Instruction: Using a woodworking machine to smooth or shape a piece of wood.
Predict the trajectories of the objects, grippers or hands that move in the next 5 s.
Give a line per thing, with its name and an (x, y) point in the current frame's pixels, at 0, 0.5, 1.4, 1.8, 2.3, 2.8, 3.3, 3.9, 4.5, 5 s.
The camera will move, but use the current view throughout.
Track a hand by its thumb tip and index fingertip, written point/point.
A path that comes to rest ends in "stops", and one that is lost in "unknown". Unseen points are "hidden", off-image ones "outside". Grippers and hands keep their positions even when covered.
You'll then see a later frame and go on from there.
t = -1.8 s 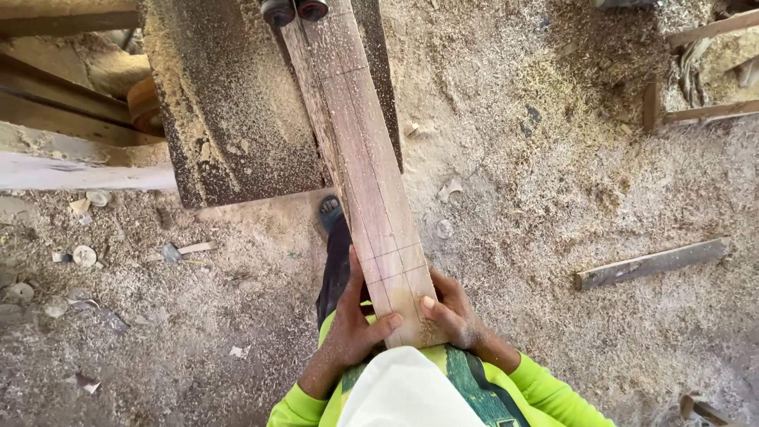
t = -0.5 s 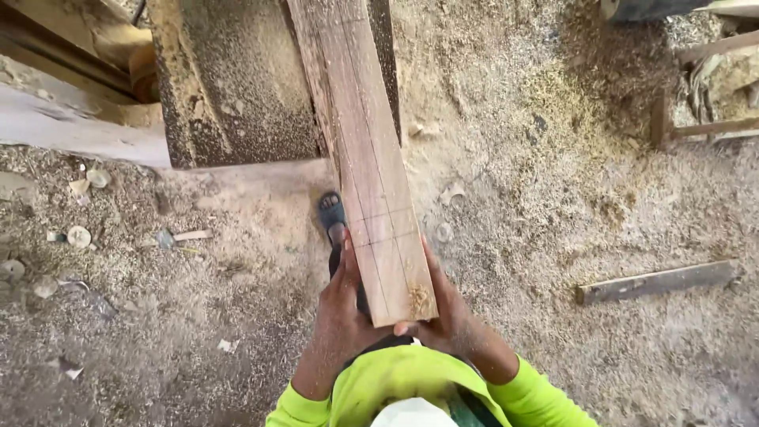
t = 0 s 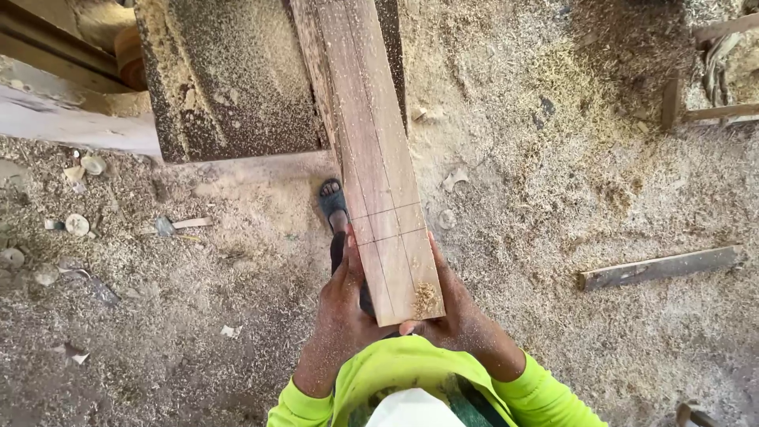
left hand: (411, 316)/(348, 241) (412, 315)/(346, 239) (410, 313)/(349, 236) (412, 313)/(345, 236) (407, 300)/(341, 232) (407, 307)/(345, 225) (407, 309)/(343, 224) (409, 305)/(349, 221) stops
right hand: (407, 332)/(431, 233) (406, 328)/(430, 231) (405, 328)/(432, 229) (404, 327)/(432, 231) (416, 273)/(407, 213) (397, 268)/(399, 210) (400, 262)/(399, 208) (400, 257)/(405, 205) (391, 321)/(424, 225) (393, 318)/(423, 222)

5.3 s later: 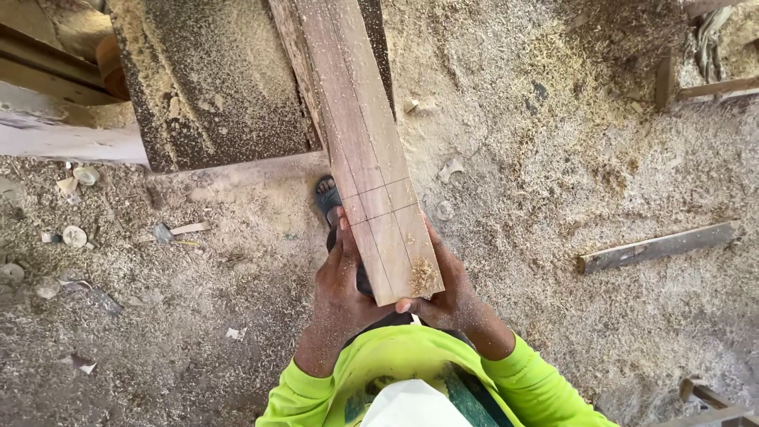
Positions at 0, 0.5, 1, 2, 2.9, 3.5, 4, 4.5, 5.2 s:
left hand: (414, 299)/(341, 218) (414, 292)/(340, 215) (415, 291)/(342, 213) (410, 288)/(340, 211) (410, 285)/(339, 203) (408, 288)/(336, 201) (411, 289)/(336, 199) (411, 287)/(336, 198) (409, 283)/(334, 191)
right hand: (392, 308)/(421, 209) (395, 306)/(420, 209) (394, 303)/(421, 208) (391, 300)/(419, 206) (391, 293)/(418, 202) (391, 296)/(418, 200) (390, 294)/(415, 201) (386, 294)/(413, 199) (390, 288)/(414, 197)

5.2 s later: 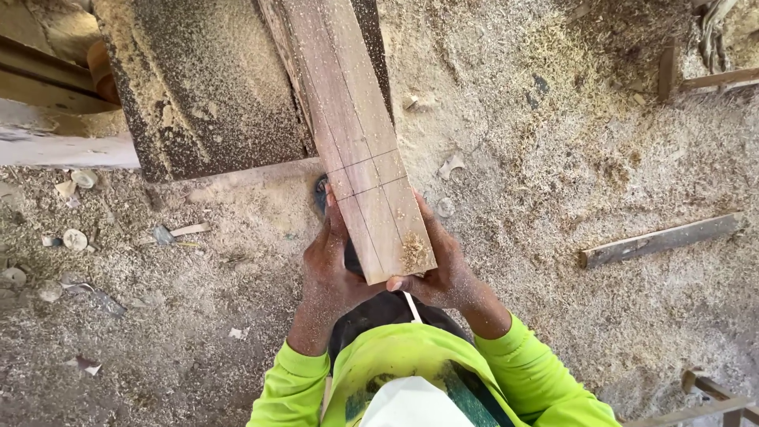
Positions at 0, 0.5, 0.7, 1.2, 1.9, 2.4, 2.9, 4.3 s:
wooden plank with pencil lines: (351, 134) (350, 132) (354, 132) (352, 123) (351, 122) (348, 113) stops
left hand: (407, 280)/(330, 189) (406, 279)/(328, 187) (388, 289)/(332, 182) (370, 275)/(325, 155) (373, 268)/(323, 152) (378, 271)/(325, 158) (412, 249)/(330, 178) (368, 258)/(330, 154)
right hand: (388, 286)/(412, 193) (387, 284)/(411, 189) (400, 286)/(404, 172) (413, 283)/(397, 151) (430, 282)/(395, 145) (407, 275)/(399, 150) (404, 226)/(409, 156) (422, 260)/(397, 139)

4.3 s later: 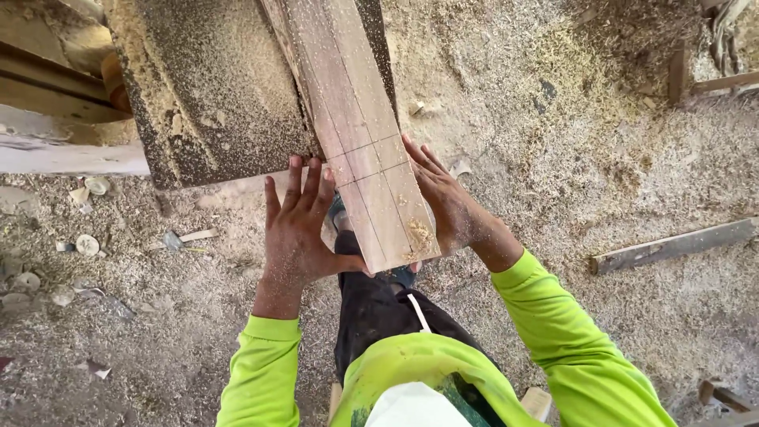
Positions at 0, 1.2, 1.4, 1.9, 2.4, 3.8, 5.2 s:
wooden plank with pencil lines: (353, 128) (355, 127) (354, 127) (358, 128) (346, 123) (355, 110) (362, 115)
left hand: (371, 272)/(331, 169) (371, 264)/(330, 166) (371, 262)/(329, 166) (370, 262)/(326, 166) (371, 265)/(322, 166) (372, 245)/(327, 145) (370, 240)/(329, 143)
right hand: (424, 276)/(398, 154) (426, 269)/(394, 157) (413, 266)/(392, 159) (412, 260)/(390, 170) (399, 274)/(394, 152) (398, 252)/(393, 142) (407, 253)/(391, 140)

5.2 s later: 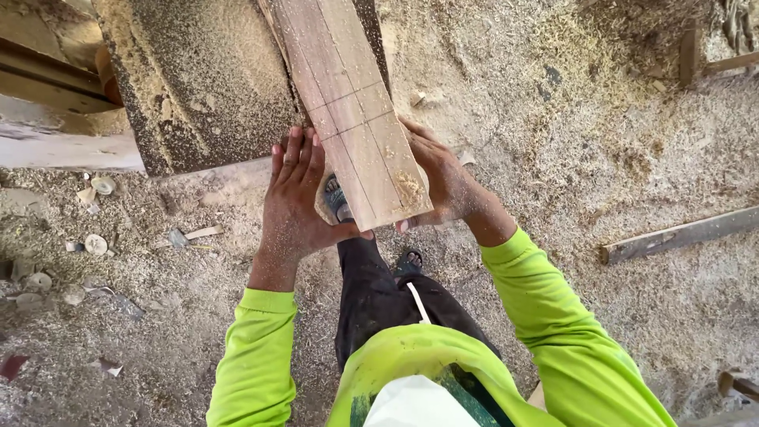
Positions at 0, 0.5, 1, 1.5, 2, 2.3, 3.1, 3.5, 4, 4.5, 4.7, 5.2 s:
wooden plank with pencil lines: (352, 108) (351, 104) (349, 105) (351, 103) (352, 103) (349, 100) (343, 95) (344, 92) (342, 89) (343, 88) (341, 87) (342, 81)
left hand: (367, 234)/(321, 137) (368, 234)/(320, 136) (368, 235)/(321, 137) (371, 231)/(324, 149) (372, 226)/(325, 151) (370, 222)/(325, 151) (363, 216)/(321, 144) (362, 214)/(321, 145) (362, 211)/(320, 146) (361, 207)/(319, 144) (358, 207)/(318, 145) (398, 182)/(310, 113)
right hand: (402, 244)/(383, 132) (402, 236)/(382, 136) (404, 234)/(380, 140) (402, 234)/(383, 157) (400, 231)/(386, 157) (398, 229)/(382, 152) (395, 221)/(383, 143) (392, 218)/(383, 143) (390, 212)/(383, 142) (388, 205)/(384, 135) (389, 205)/(383, 137) (390, 180)/(396, 116)

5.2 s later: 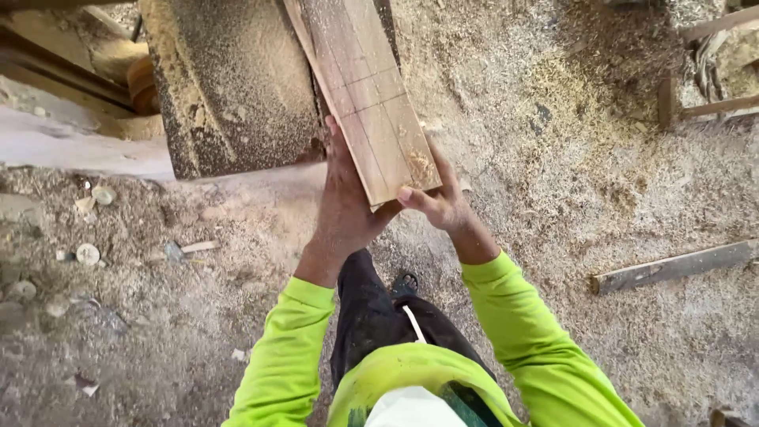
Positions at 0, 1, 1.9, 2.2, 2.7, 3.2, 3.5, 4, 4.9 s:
left hand: (413, 193)/(336, 123) (381, 225)/(341, 140) (382, 208)/(345, 147) (382, 204)/(346, 148) (374, 202)/(341, 147) (376, 198)/(341, 147) (375, 195)/(343, 148) (374, 195)/(340, 145) (369, 185)/(339, 145)
right hand: (405, 191)/(412, 132) (399, 213)/(406, 142) (402, 199)/(405, 138) (402, 196)/(406, 140) (404, 187)/(406, 136) (405, 186)/(404, 140) (404, 184)/(402, 140) (405, 181)/(401, 143) (401, 173)/(398, 144)

